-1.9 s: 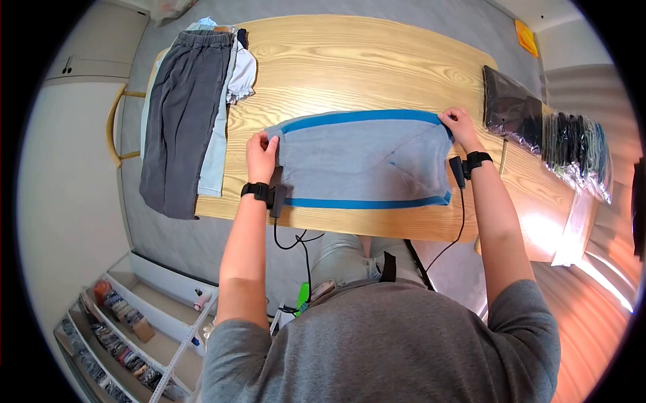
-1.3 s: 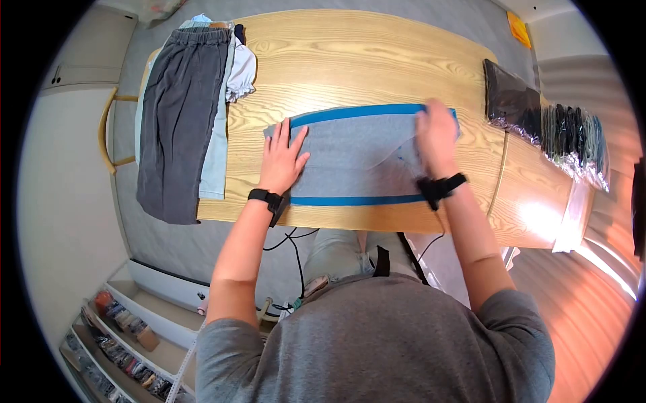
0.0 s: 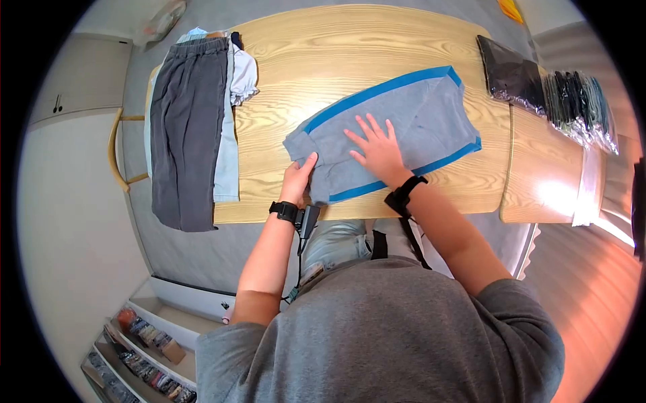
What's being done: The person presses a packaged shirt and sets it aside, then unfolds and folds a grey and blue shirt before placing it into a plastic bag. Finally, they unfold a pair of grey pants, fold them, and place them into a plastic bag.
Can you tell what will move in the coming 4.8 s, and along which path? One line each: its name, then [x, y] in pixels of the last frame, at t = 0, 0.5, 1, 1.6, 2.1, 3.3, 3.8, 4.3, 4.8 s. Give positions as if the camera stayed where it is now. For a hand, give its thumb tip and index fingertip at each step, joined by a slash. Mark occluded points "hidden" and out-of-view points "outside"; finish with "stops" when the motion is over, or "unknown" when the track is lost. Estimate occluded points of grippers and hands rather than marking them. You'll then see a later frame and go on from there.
grey shirt with blue stripes: [389, 131] [391, 130] [404, 128] [406, 130] [401, 151] [410, 124] [406, 118] [408, 123] [413, 136]
left hand: [314, 151]/[316, 158] [347, 144]/[333, 128] [374, 129]/[367, 115] [355, 111]/[349, 92] [337, 179]/[367, 165] [385, 99]/[383, 99] [380, 90]/[375, 94] [390, 94]/[382, 85] [356, 159]/[371, 151]
right hand: [353, 149]/[347, 127] [354, 165]/[351, 140] [401, 121]/[394, 118] [403, 182]/[388, 167] [430, 216]/[418, 200] [460, 133]/[452, 131] [458, 125]/[452, 130] [461, 123]/[456, 121] [473, 182]/[469, 171]

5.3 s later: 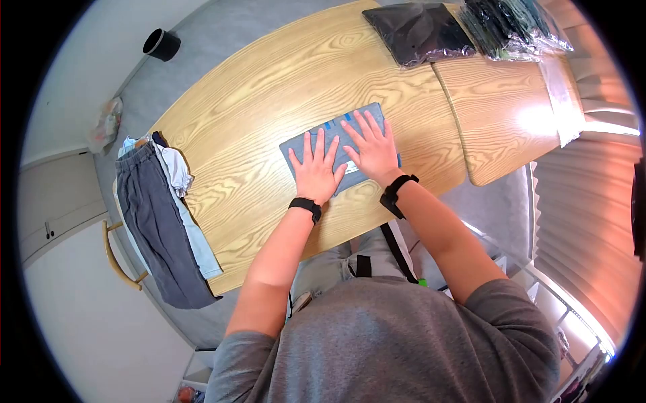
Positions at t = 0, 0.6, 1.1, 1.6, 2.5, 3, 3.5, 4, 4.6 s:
grey shirt with blue stripes: [340, 149] [341, 146] [337, 147] [356, 145] [354, 148] [354, 148] [354, 148] [355, 148] [446, 136]
clear plastic bag: hidden hidden hidden [566, 99] [561, 102] [491, 135] [322, 166] [271, 159] [287, 145]
left hand: [344, 163]/[336, 135] [344, 164]/[333, 135] [361, 162]/[340, 145] [394, 153]/[379, 131] [441, 134]/[431, 105] [458, 148]/[453, 128] [266, 188]/[253, 172] [247, 205]/[236, 194] [252, 183]/[240, 174]
right hand: [345, 145]/[344, 121] [419, 149]/[417, 124] [545, 147]/[547, 141] [557, 115]/[559, 113] [546, 114]/[544, 114] [463, 160]/[463, 159] [416, 145]/[414, 146] [371, 142]/[367, 140] [464, 142]/[457, 138]

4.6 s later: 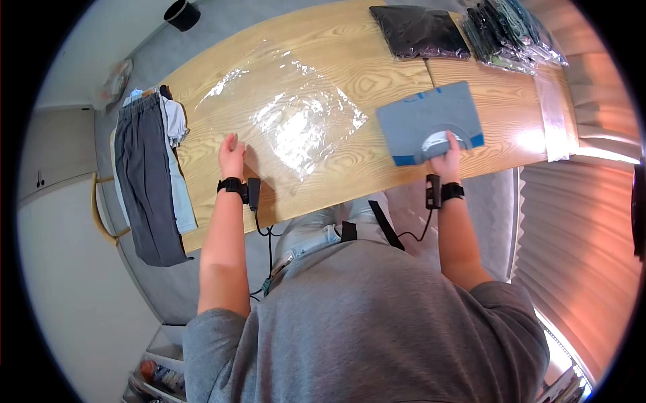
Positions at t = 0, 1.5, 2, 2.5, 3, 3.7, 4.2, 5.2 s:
grey shirt with blue stripes: [429, 123] [370, 158] [353, 170] [337, 164] [330, 131] [311, 127] [277, 97] [262, 74]
clear plastic bag: [281, 113] hidden [269, 106] [284, 95] [270, 101] [287, 93] [279, 99] [278, 104]
right hand: [445, 130]/[439, 126] [396, 157]/[386, 155] [375, 163]/[368, 164] [351, 149]/[347, 154] [344, 126]/[336, 126] [328, 124]/[319, 130] [293, 105]/[294, 118] [310, 168]/[304, 166]

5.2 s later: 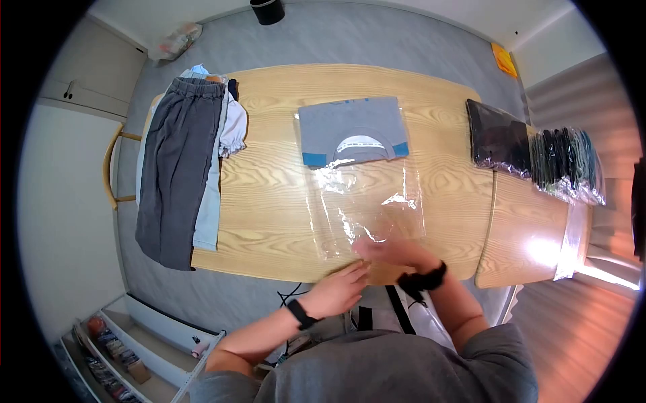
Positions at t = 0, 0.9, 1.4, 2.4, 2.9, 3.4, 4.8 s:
grey shirt with blue stripes: [353, 131] [369, 155] [379, 186] [381, 191] [374, 199] [374, 200] [371, 209]
clear plastic bag: [359, 173] [366, 191] [373, 209] [373, 214] [371, 198] [374, 192] [371, 205]
left hand: [360, 295]/[370, 279] [326, 181]/[319, 188] [330, 199]/[320, 206] [321, 213]/[324, 213] [315, 189]/[316, 211] [317, 189]/[320, 210] [371, 216]/[372, 186]
right hand: [367, 252]/[360, 246] [411, 179]/[421, 189] [427, 221]/[425, 227] [423, 229]/[418, 224] [428, 205]/[420, 214] [433, 208]/[424, 217] [377, 207]/[376, 190]

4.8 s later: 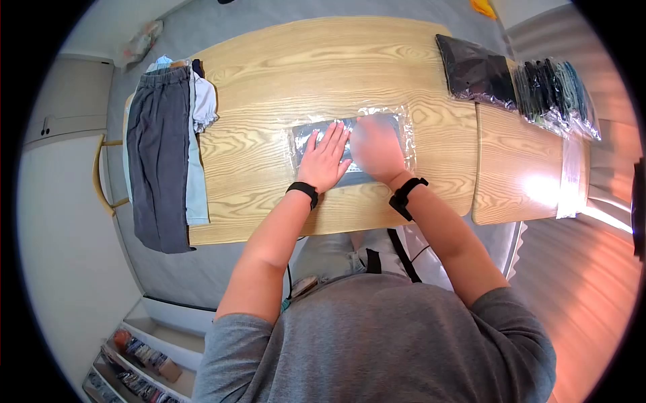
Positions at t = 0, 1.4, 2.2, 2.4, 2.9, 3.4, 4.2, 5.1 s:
grey shirt with blue stripes: [346, 150] [347, 150] [345, 147] [345, 148] [351, 149] [348, 151] [350, 189] [345, 169]
clear plastic bag: [347, 147] [347, 144] [344, 142] [344, 144] [350, 147] [347, 149] [349, 193] [344, 173]
left hand: [349, 158]/[345, 128] [344, 158]/[348, 132] [341, 157]/[339, 129] [341, 157]/[339, 129] [329, 151]/[333, 125] [312, 186]/[311, 168] [293, 148]/[292, 156] [289, 166]/[290, 176]
right hand: [354, 148]/[350, 132] [352, 152]/[349, 132] [349, 148]/[348, 129] [350, 148]/[349, 129] [408, 141]/[411, 121] [396, 179]/[396, 158] [409, 157]/[412, 159] [391, 168]/[396, 170]

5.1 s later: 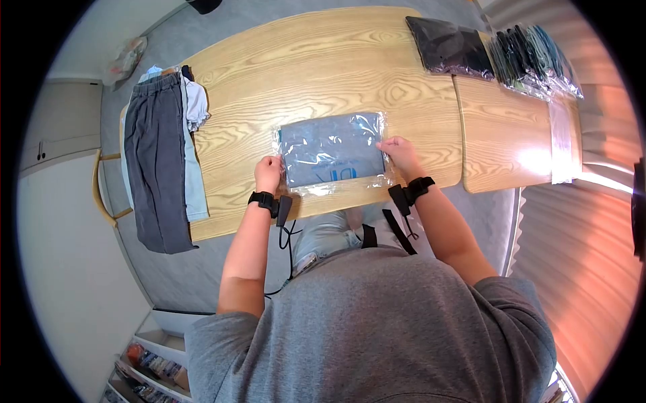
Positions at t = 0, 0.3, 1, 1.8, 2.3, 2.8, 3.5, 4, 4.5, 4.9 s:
grey shirt with blue stripes: [332, 149] [331, 148] [331, 145] [330, 142] [332, 148] [339, 150] [447, 105] [465, 86] [478, 41] [452, 45]
clear plastic bag: [332, 153] [331, 152] [331, 148] [330, 146] [331, 154] [338, 154] [447, 110] [466, 90] [478, 44] [452, 49]
left hand: [279, 152]/[281, 162] [275, 151]/[274, 154] [331, 156]/[329, 126] [330, 157]/[327, 127] [276, 151]/[265, 138] [296, 165]/[288, 162] [408, 125]/[401, 107] [434, 110]/[422, 91] [441, 52]/[433, 35] [426, 51]/[416, 33]
right hand: [376, 143]/[381, 145] [381, 140]/[388, 140] [336, 150]/[333, 126] [336, 149]/[334, 124] [387, 137]/[398, 129] [378, 149]/[383, 147] [480, 125]/[480, 115] [497, 105]/[495, 94] [509, 63]/[516, 53] [483, 91]/[482, 77]

